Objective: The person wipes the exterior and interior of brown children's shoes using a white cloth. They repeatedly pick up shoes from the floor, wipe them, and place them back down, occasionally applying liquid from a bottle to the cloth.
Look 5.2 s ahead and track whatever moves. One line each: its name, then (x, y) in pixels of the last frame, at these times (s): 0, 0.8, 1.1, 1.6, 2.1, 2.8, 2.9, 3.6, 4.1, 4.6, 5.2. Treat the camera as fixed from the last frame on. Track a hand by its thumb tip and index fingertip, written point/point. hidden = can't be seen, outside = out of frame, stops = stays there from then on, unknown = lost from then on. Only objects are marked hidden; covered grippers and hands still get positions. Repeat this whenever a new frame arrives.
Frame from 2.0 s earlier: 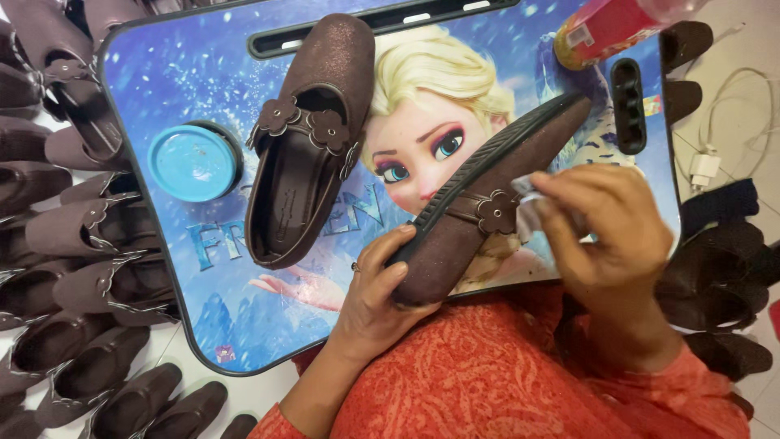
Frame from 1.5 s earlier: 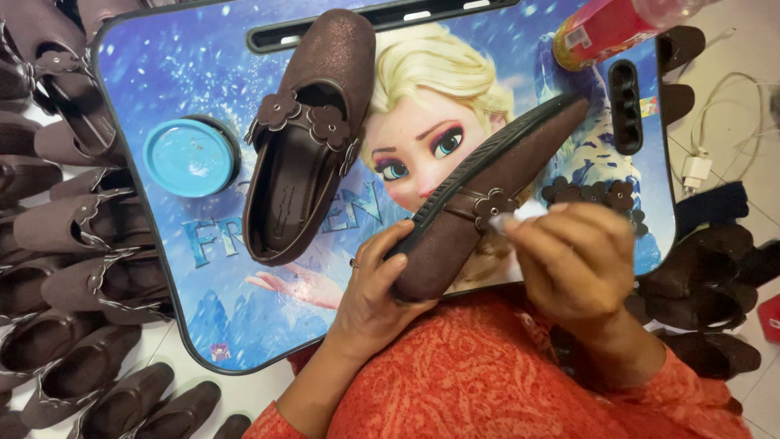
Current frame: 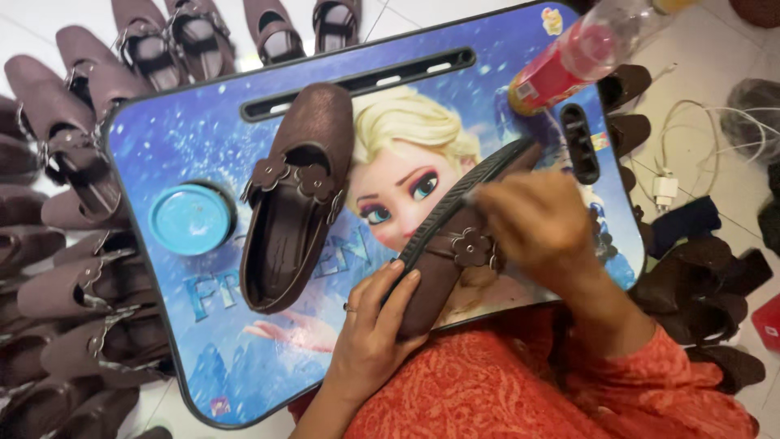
brown shoe with flower strap: (453, 241) (455, 242) (438, 223) (432, 220) (418, 204) (432, 206) (433, 206) (436, 201) (434, 205) (460, 191) (460, 192)
small white cloth: (470, 198) (514, 172) (503, 177) (468, 306) (447, 256) (420, 262) (417, 256) (453, 272) (484, 286) (428, 297) (452, 266)
left hand: (423, 332)/(414, 274) (421, 330)/(414, 277) (417, 316)/(380, 253) (413, 314)/(369, 246) (428, 317)/(361, 236) (420, 311)/(381, 246) (423, 308)/(381, 244) (427, 309)/(381, 241) (449, 304)/(386, 234) (463, 272)/(366, 213) (464, 283)/(374, 223)
right hand: (493, 209)/(487, 193) (525, 159)/(525, 149) (523, 173)/(523, 163) (471, 291)/(465, 277) (453, 258)/(446, 241) (443, 277)/(429, 260) (441, 268)/(433, 262) (456, 268)/(439, 257) (494, 280)/(489, 263) (455, 307)/(442, 302) (466, 276)/(460, 271)

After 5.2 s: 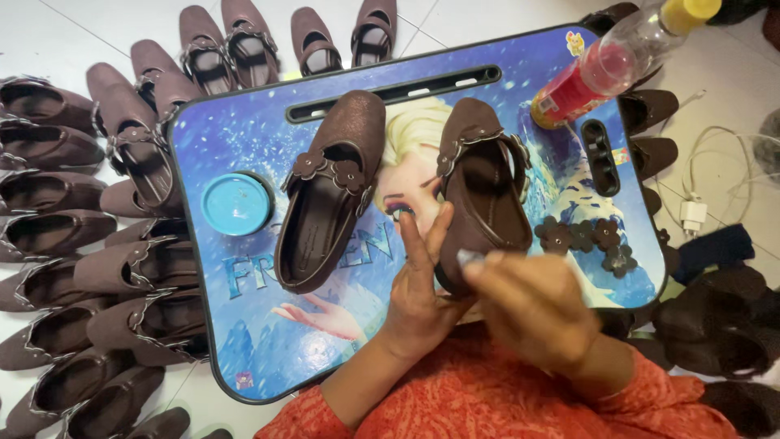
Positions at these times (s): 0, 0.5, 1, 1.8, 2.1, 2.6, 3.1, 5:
brown shoe with flower strap: (480, 193) (425, 194) (432, 211) (414, 243) (418, 143) (467, 108) (468, 118) (468, 118)
brown shoe with flower strap: (329, 189) (329, 189) (329, 189) (329, 189) (329, 189) (329, 189) (329, 189) (365, 237)
small white cloth: (469, 259) (547, 203) (460, 231) (583, 187) (712, 82) (710, 16) (708, 33) (522, 198)
plastic bottle with red label and yellow cap: (609, 67) (609, 67) (609, 67) (609, 67) (609, 67) (595, 68) (601, 71) (590, 120)
left hand: (480, 283)/(399, 216) (409, 259)/(387, 229) (357, 261)/(390, 255) (316, 286)/(360, 265) (416, 225)/(371, 176) (493, 195)/(438, 116) (430, 241)/(395, 192) (400, 337)/(313, 276)
right hand: (482, 270)/(477, 262) (539, 212)/(550, 185) (471, 243)/(471, 229) (593, 186)/(595, 170) (722, 75)/(730, 53) (711, 9)/outside (681, 29)/(721, 8) (533, 212)/(532, 186)

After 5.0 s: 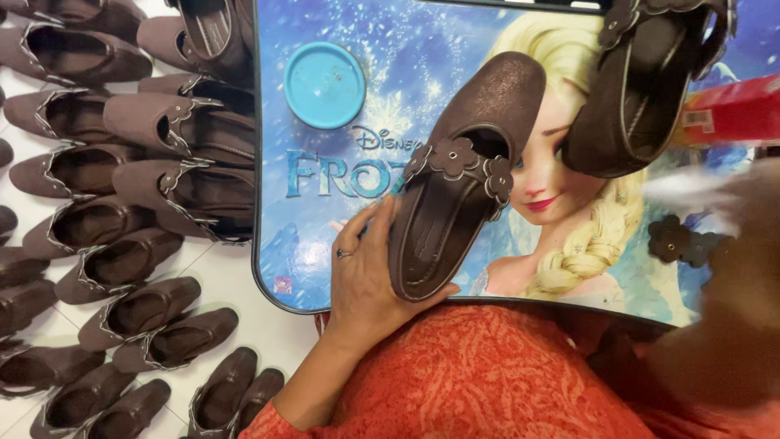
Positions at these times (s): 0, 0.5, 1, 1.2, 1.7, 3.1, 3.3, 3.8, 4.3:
brown shoe with flower strap: (466, 174) (470, 179) (473, 175) (472, 174) (479, 194) (497, 207) (492, 203) (495, 202) (489, 197)
small white cloth: (689, 189) hidden hidden hidden (466, 260) (532, 193) (508, 201) (513, 286) (522, 252)
left hand: (453, 290)/(385, 199) (445, 274)/(402, 208) (454, 280)/(404, 206) (452, 280)/(403, 205) (411, 260)/(392, 221) (434, 304)/(436, 249) (438, 265)/(416, 172) (462, 199)/(460, 138) (441, 190)/(440, 137)
right hand: (690, 209)/(718, 179) (476, 274)/(464, 254) (434, 279)/(437, 277) (459, 260)/(450, 255) (494, 266)/(482, 253) (546, 202)/(544, 190) (518, 209)/(521, 196) (527, 264)/(531, 252) (531, 246)/(531, 235)

